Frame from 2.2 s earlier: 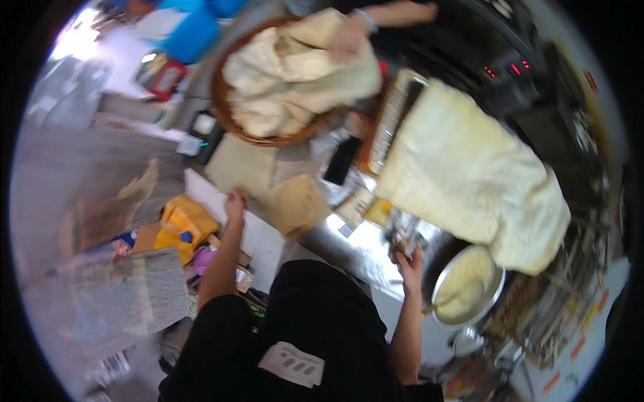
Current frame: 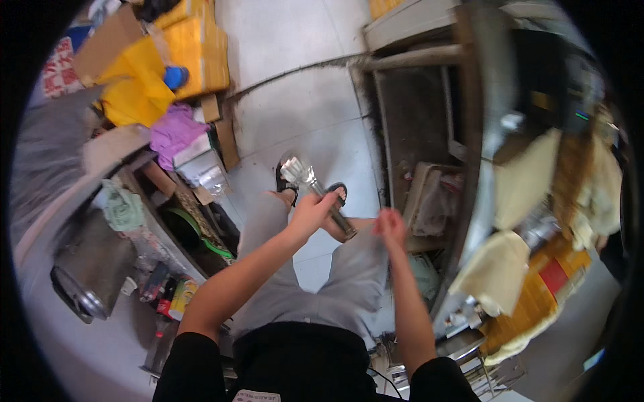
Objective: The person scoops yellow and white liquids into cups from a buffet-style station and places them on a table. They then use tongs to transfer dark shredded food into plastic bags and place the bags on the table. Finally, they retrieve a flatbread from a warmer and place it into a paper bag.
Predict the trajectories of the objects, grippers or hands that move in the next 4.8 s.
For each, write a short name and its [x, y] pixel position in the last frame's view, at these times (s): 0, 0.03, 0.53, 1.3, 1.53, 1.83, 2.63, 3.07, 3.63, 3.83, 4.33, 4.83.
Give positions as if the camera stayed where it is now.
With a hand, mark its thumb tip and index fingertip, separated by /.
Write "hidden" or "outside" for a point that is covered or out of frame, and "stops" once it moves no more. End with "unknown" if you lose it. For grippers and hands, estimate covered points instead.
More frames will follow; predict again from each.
slotted metal tongs: [316, 193] [324, 184] [381, 128] [379, 133] [378, 142] [384, 146] [393, 146] [400, 147] [404, 166] [438, 151] [446, 101] [443, 116]
microwave door: [458, 109] [458, 109] [458, 109] [458, 109] [458, 109] [458, 109] [458, 109] [443, 99] [420, 98] [418, 96] [416, 87] [410, 89]
left hand: [329, 200]/[329, 216] [337, 188]/[338, 202] [385, 145]/[380, 156] [388, 146]/[385, 155] [387, 158]/[386, 164] [390, 163]/[387, 170] [400, 162]/[392, 170] [403, 167]/[390, 171] [401, 165]/[395, 167] [402, 138]/[412, 129] [392, 125]/[404, 108] [393, 125]/[402, 107]
right hand: [378, 219]/[373, 221] [388, 200]/[384, 201] [455, 141]/[449, 143] [449, 135]/[440, 140] [448, 139]/[441, 138] [453, 140]/[446, 143] [445, 133]/[445, 132] [418, 137]/[420, 135] [412, 171]/[399, 160] [447, 146]/[436, 140] [460, 99]/[452, 97] [453, 120]/[445, 113]

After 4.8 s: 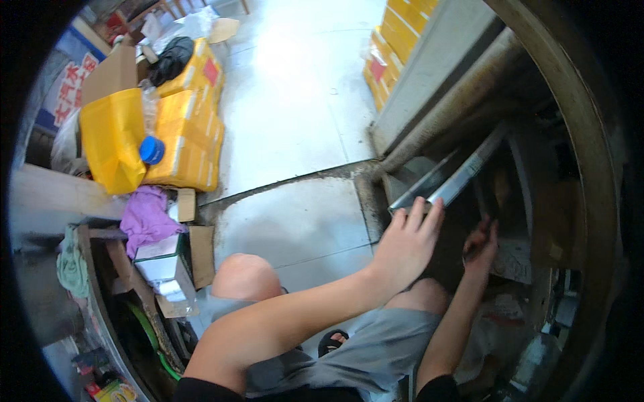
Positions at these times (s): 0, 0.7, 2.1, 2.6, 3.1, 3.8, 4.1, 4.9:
slotted metal tongs: [483, 223] [438, 280] hidden hidden hidden hidden hidden hidden
microwave door: [446, 176] [423, 195] hidden hidden hidden hidden hidden hidden
sesame flatbread: [502, 188] [463, 193] hidden hidden hidden hidden hidden hidden
left hand: [423, 240]/[436, 209] [428, 301]/[438, 284] unknown
right hand: [497, 225]/[486, 218] [449, 300]/[432, 276] unknown

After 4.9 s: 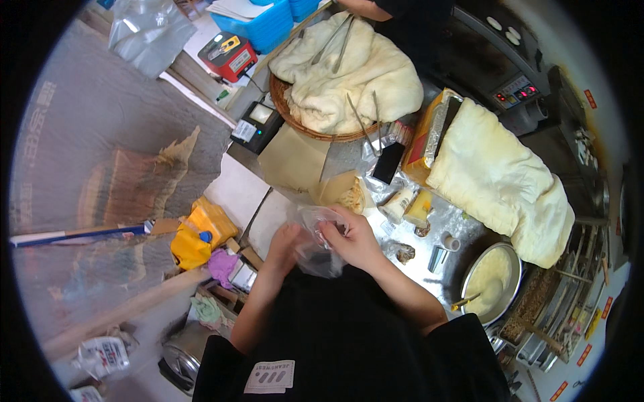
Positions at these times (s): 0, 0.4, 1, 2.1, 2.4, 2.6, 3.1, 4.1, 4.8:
brown paper bag: [340, 193] [340, 193] [340, 193] [346, 198] [346, 195] [343, 190] [346, 203] [332, 205] [361, 187]
clear plastic bag: [318, 241] [329, 258] [295, 242] [329, 244] [320, 234] [318, 230] [307, 207] [331, 210] [353, 199]
left hand: [300, 229]/[297, 216] [306, 261]/[311, 260] [255, 242]/[261, 254] [329, 220]/[342, 205] [316, 210]/[327, 188] [313, 205]/[327, 185] [304, 186]/[310, 178] [318, 220]/[312, 230] [341, 206]/[353, 194]
right hand: [324, 228]/[318, 222] [349, 242]/[349, 230] [336, 247]/[339, 250] [366, 209]/[362, 213] [357, 208]/[356, 207] [354, 194]/[350, 192] [346, 199]/[351, 195] [348, 206]/[339, 206] [359, 210]/[357, 204]

